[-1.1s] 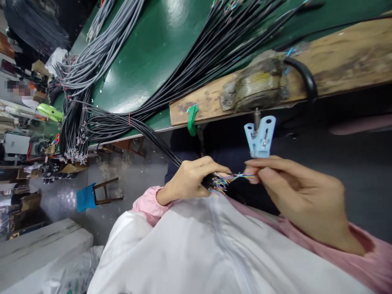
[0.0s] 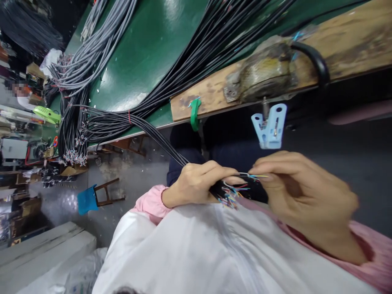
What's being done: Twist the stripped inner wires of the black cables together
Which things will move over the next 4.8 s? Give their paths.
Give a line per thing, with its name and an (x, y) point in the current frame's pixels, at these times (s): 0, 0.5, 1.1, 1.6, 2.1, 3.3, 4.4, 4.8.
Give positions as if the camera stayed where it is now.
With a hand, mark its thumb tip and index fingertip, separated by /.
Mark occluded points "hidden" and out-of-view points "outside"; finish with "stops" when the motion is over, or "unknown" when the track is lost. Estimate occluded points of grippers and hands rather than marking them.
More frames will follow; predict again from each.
left hand: (241, 190)/(237, 172) (240, 191)/(233, 174) (235, 186)/(260, 184) (234, 181)/(246, 174) (250, 180)/(249, 176) (258, 180)/(253, 167) (235, 178)/(247, 168) (236, 178)/(247, 167)
right hand: (255, 167)/(248, 178) (249, 172)/(249, 177) (262, 167)/(257, 178) (275, 155)/(270, 167) (276, 142)/(271, 151) (281, 158)/(271, 168) (265, 166)/(257, 169) (260, 164)/(262, 173)

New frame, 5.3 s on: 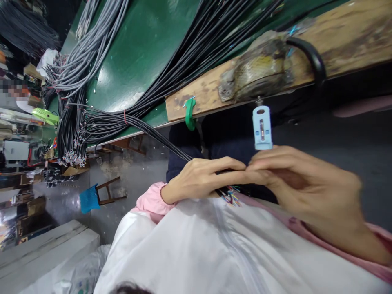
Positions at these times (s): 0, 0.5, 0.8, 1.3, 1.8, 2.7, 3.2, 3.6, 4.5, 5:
left hand: (235, 183)/(255, 176) (236, 188)/(251, 186) (247, 185)/(244, 177) (255, 188)/(239, 183) (262, 188)/(232, 186) (266, 187)/(246, 174) (263, 187)/(250, 175) (264, 191)/(244, 181) (273, 175)/(238, 170) (244, 184)/(256, 173)
right hand: (250, 168)/(249, 176) (253, 174)/(246, 186) (253, 175)/(250, 183) (257, 174)/(251, 184) (274, 160)/(269, 174) (256, 178)/(263, 187) unknown

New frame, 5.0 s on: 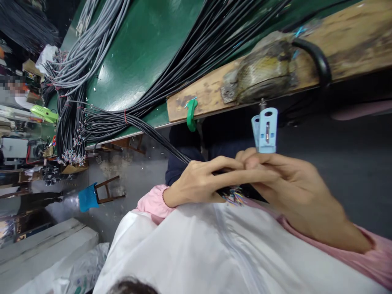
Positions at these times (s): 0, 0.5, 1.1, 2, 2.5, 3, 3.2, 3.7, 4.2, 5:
left hand: (245, 187)/(257, 175) (244, 187)/(241, 176) (270, 163)/(244, 168) (254, 188)/(247, 172) unknown
right hand: (248, 169)/(246, 176) (249, 172)/(249, 178) (275, 106)/(241, 129) (251, 177)/(255, 180) unknown

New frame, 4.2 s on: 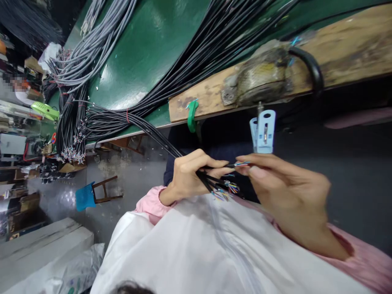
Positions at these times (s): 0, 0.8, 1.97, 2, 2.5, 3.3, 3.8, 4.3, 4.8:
left hand: (244, 172)/(226, 167) (261, 184)/(232, 177) (260, 177)/(239, 168) (257, 178)/(239, 168) (226, 173)/(226, 169) (247, 181)/(237, 171) (243, 183)/(233, 178) (268, 184)/(233, 182) (286, 163)/(244, 165)
right hand: (241, 164)/(233, 163) (274, 136)/(264, 139) (279, 137)/(256, 151) (277, 141)/(259, 154) (246, 163)/(248, 172) (252, 169)/(244, 177) (253, 173)/(249, 185) (267, 140)/(259, 150) (281, 110)/(243, 136)

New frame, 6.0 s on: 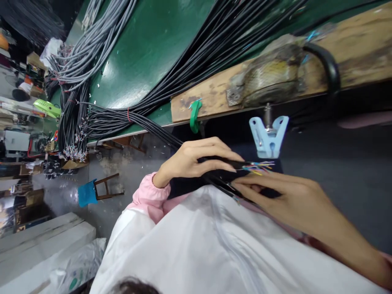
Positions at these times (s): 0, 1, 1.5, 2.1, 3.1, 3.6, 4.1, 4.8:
left hand: (237, 173)/(238, 166) (226, 169)/(233, 173) (239, 171)/(239, 164) (235, 161)/(228, 165) (223, 170)/(242, 172) (228, 186)/(230, 190) (263, 186)/(233, 183) (292, 169)/(246, 170)
right hand: (238, 178)/(240, 188) (244, 164)/(245, 172) (253, 161)/(250, 167) (239, 156)/(235, 164) (239, 167)/(238, 169) (253, 173)/(242, 185) (283, 140)/(267, 147) (311, 105)/(253, 142)

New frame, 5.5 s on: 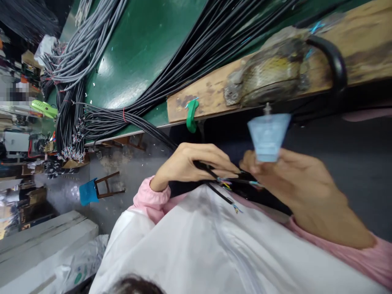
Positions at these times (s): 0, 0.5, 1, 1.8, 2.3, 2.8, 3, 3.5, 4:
left hand: (242, 181)/(238, 176) (232, 186)/(227, 172) (241, 181)/(233, 171) (255, 173)/(236, 169) (244, 170)/(233, 171) (271, 188)/(241, 181) (265, 178)/(241, 175) (259, 193)/(237, 186) (285, 177)/(242, 174)
right hand: (267, 163)/(254, 169) (240, 168)/(238, 176) (247, 170)/(242, 176) (249, 169)/(252, 180) (250, 167)/(252, 172) (251, 172)/(251, 184) (264, 175)/(253, 183) (285, 145)/(275, 151) (296, 114)/(248, 146)

